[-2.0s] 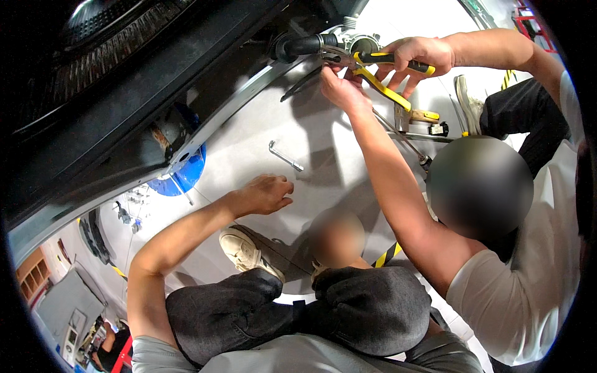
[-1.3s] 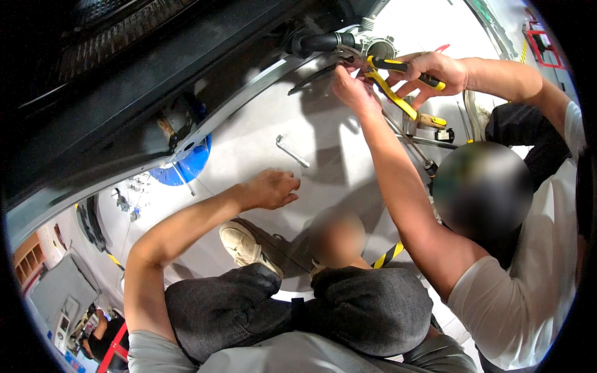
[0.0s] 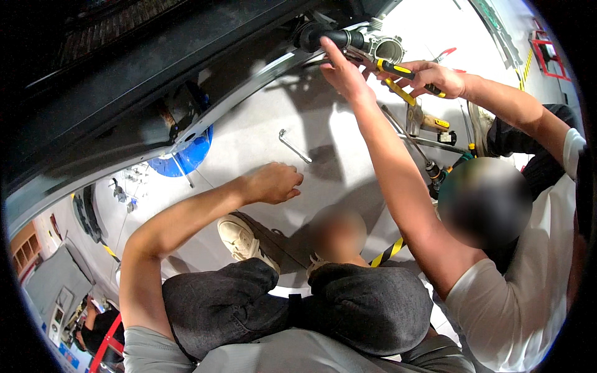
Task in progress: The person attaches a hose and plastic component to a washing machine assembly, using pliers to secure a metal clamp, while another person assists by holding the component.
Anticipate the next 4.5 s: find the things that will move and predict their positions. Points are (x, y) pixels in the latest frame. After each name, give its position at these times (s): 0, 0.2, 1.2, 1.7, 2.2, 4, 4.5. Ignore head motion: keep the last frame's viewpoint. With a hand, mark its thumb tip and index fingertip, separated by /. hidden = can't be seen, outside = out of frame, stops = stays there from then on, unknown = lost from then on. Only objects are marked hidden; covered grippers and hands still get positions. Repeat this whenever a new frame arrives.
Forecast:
yellow and black pliers: (388, 75) (385, 78) (425, 107) stops
white plastic pump housing: (382, 45) (381, 50) (369, 58) (360, 66) (353, 33) (357, 35) (370, 35)
black ribbed rubber hose: (322, 38) (323, 41) (319, 43) (296, 42) (288, 41) (304, 42) (310, 42)
left hand: (296, 194)/(292, 184) (296, 195)/(292, 185) (297, 195)/(295, 186) (292, 195)/(290, 186) (285, 198)/(282, 188) (291, 199)/(291, 189) (294, 199)/(293, 189)
right hand: (351, 62)/(338, 49) (336, 52)/(333, 43) (328, 66)/(329, 36) (310, 47)/(309, 41) (321, 48)/(314, 29) (336, 60)/(337, 47) (325, 60)/(328, 58)

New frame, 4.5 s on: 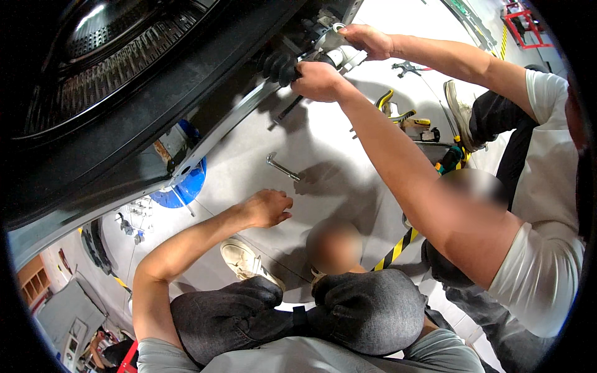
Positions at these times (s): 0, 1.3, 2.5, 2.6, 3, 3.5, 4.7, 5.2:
yellow and black pliers: (388, 110) (388, 110) (370, 42) (365, 40) (357, 40) (373, 59) (352, 63) (349, 64)
white plastic pump housing: (341, 50) (335, 39) (332, 37) (329, 36) (334, 36) (334, 43) stops
right hand: (299, 83)/(302, 81) (335, 59)/(320, 53) (331, 64)/(310, 52) (330, 61)/(307, 51) (330, 68)/(310, 53) (327, 68)/(306, 55) (322, 66)/(311, 56) (312, 70)/(310, 60)

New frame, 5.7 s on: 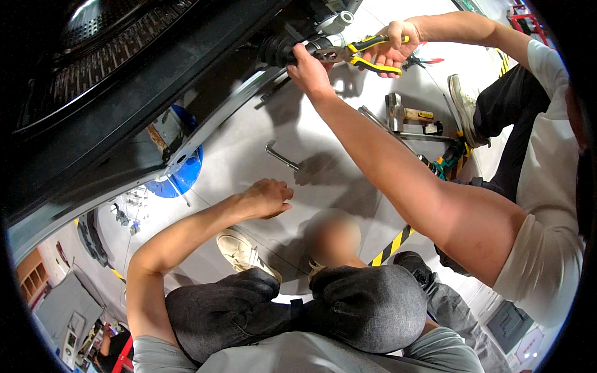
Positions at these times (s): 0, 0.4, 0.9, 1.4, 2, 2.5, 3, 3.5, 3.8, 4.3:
yellow and black pliers: (354, 53) (349, 54) (392, 77) stops
white plastic pump housing: (336, 30) (333, 32) (338, 35) (333, 35) (347, 34) (330, 38) stops
black ribbed rubber hose: (282, 51) (280, 52) (284, 50) (277, 50) (294, 54) (282, 56) stops
right hand: (304, 61)/(307, 59) (309, 61)/(311, 56) (312, 61)/(308, 52) (320, 60)/(312, 49) (314, 67)/(313, 62) (312, 65)/(309, 58) (328, 58)/(311, 42) (333, 52)/(311, 45) (330, 52)/(319, 49) (313, 72)/(307, 64)

